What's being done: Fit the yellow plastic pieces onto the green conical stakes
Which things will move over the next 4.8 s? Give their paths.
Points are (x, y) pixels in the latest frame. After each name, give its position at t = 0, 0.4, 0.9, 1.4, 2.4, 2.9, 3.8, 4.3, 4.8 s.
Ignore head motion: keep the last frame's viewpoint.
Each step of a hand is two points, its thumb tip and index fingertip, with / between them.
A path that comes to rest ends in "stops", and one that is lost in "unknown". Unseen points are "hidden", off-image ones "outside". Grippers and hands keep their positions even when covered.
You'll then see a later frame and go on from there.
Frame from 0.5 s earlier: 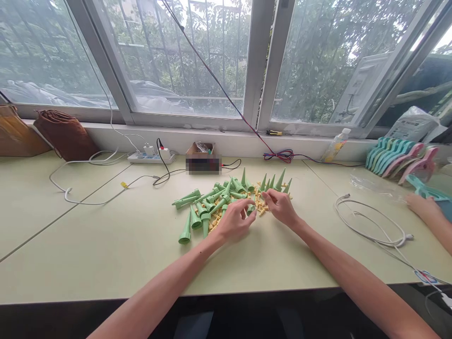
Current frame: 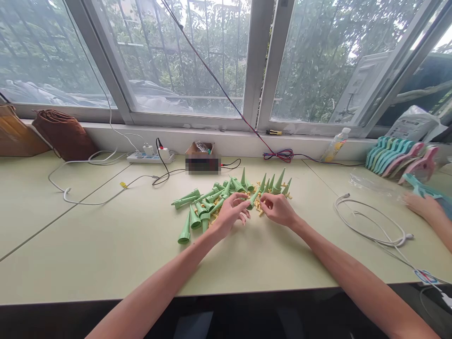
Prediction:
green conical stake: (254, 199) (250, 194) (246, 193) (242, 192) (248, 201) stops
small yellow plastic piece: hidden hidden hidden (257, 204) (263, 194) (259, 195) (253, 201) stops
right hand: (262, 204)/(263, 207) (257, 208)/(257, 210) (264, 209)/(263, 209) (260, 212)/(261, 213) (263, 194)/(265, 197) (261, 196)/(261, 199) (256, 205)/(254, 204) stops

